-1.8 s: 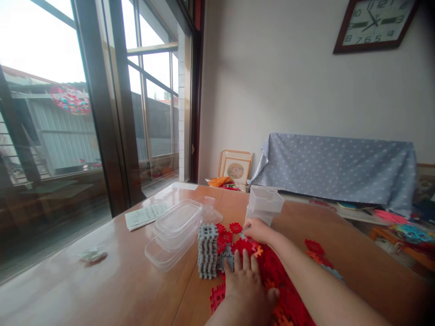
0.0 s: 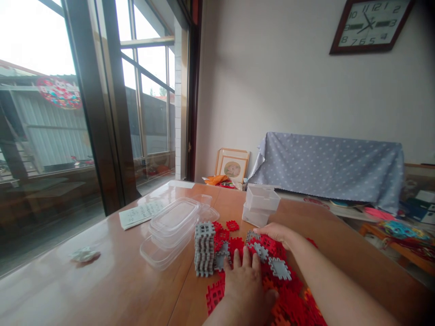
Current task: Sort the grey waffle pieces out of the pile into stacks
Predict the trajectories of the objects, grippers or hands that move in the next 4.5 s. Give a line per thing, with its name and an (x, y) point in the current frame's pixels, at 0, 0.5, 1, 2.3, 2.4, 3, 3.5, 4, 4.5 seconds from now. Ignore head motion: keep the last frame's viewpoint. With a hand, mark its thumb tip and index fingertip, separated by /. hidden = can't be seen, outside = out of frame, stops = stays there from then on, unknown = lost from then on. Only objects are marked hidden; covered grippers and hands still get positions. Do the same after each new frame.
grey waffle piece with window holes: (252, 237) (252, 239) (254, 254) (248, 236) (247, 234) (294, 269) (300, 271) (300, 264) (291, 258)
right hand: (254, 231)/(256, 237) (261, 247)/(254, 238) (267, 257)/(264, 256) unknown

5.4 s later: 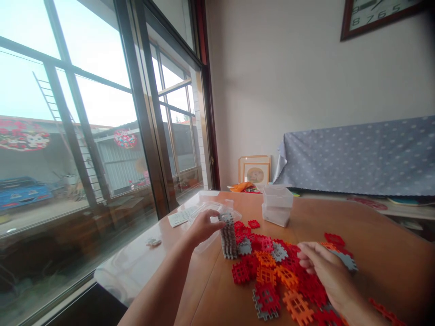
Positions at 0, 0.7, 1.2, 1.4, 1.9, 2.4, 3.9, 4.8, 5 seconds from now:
grey waffle piece with window holes: hidden hidden hidden hidden hidden hidden (278, 239) (288, 239) (289, 239)
left hand: (224, 224)/(221, 215) (223, 228)/(219, 212) (222, 226)/(220, 213) (222, 226)/(221, 213) (221, 226)/(221, 214) (226, 221)/(225, 209) (277, 233)/(276, 241) (285, 249)/(281, 234) (283, 251)/(281, 237)
right hand: (301, 245)/(299, 251) (302, 244)/(299, 249) (300, 245)/(299, 250) (301, 245)/(299, 250) (300, 245)/(299, 251) (302, 243)/(301, 249) (311, 238)/(310, 244) (299, 243)/(299, 246) (299, 241)/(298, 245)

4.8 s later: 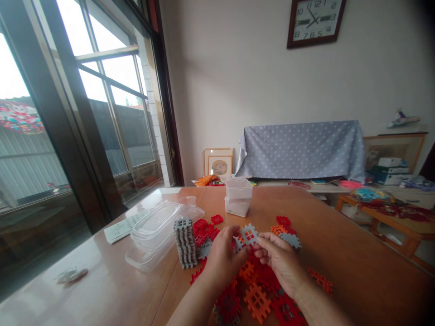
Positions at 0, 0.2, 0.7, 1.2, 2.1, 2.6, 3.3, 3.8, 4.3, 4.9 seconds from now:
grey waffle piece with window holes: (249, 235) (249, 234) (231, 225) (181, 221) stops
solid grey waffle piece: (238, 250) (238, 250) (238, 250) (238, 250) (238, 250) (238, 250) (239, 239) (239, 231) (244, 235) (250, 241)
left hand: (246, 248)/(241, 232) (244, 249)/(242, 234) (223, 242)/(224, 226) (172, 230)/(173, 218) (173, 225)/(177, 215) (236, 247)/(239, 236) (234, 243)/(238, 233) (234, 232)/(236, 229) (241, 236)/(240, 231) (246, 237)/(242, 234)
right hand: (258, 238)/(258, 241) (258, 237)/(257, 240) (262, 236)/(260, 240) (260, 239)/(258, 243) (260, 237)/(258, 242) (260, 235)/(260, 241) (256, 237)/(254, 244) (299, 226)/(301, 245) (296, 227)/(299, 246) (276, 238)/(275, 220)

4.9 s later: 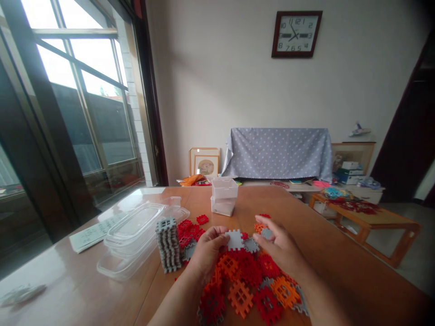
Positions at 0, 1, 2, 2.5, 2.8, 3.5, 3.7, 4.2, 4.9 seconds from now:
solid grey waffle piece: (235, 240) (268, 222) (271, 234) (270, 234) (270, 234) (270, 234) (270, 234) (270, 234) hidden
solid grey waffle piece: (251, 245) (251, 245) (251, 245) (251, 244) (247, 245) (244, 243) (243, 244) (269, 225) (271, 233)
left hand: (231, 236)/(227, 233) (228, 230)/(224, 236) (230, 231)/(225, 237) (230, 231)/(226, 237) (230, 232)/(226, 238) (242, 240)/(237, 244) (240, 241)/(235, 245) (237, 236)/(235, 240) (238, 236)/(234, 241)
right hand: (259, 235)/(258, 218) (271, 228)/(268, 217) (275, 237)/(272, 226) (261, 252)/(248, 242) (253, 254)/(244, 252) (252, 237)/(245, 235) (250, 252)/(247, 226) (273, 234)/(271, 218) (275, 236)/(274, 224)

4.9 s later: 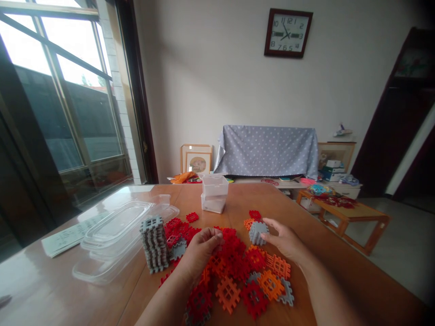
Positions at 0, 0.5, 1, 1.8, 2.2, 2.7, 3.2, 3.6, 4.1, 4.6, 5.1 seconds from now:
grey waffle piece with window holes: (286, 292) (286, 292) (260, 268) (227, 238) (225, 238) (229, 235) (228, 234) (234, 240) (235, 242) (194, 224) (149, 221)
left hand: (226, 234)/(222, 239) (232, 242)/(227, 242) (230, 242)/(227, 244) (223, 243)/(223, 238) (224, 248)/(224, 233) (226, 250)/(224, 232) (230, 251)/(220, 237) (224, 254)/(228, 231) (224, 255)/(227, 242) (184, 236)/(187, 223) (140, 232)/(140, 221)
right hand: (263, 233)/(262, 220) (266, 245)/(263, 239) unknown

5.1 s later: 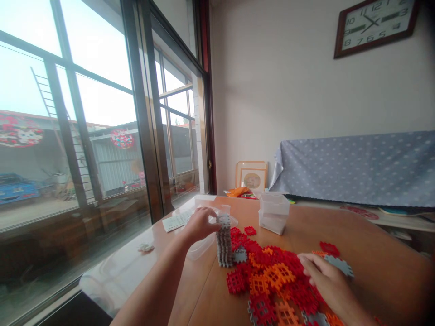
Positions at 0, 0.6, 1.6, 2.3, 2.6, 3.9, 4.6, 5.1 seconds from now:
grey waffle piece: (315, 319) (315, 319) (315, 319) (315, 319) (315, 319) (315, 319) (315, 319) (310, 309)
left hand: (218, 226)/(217, 219) (219, 226)/(219, 217) (283, 276)/(287, 262) (290, 273)/(279, 259) (288, 271)/(281, 259) (282, 274)/(288, 276) (295, 297)/(299, 295) (304, 315)/(304, 297)

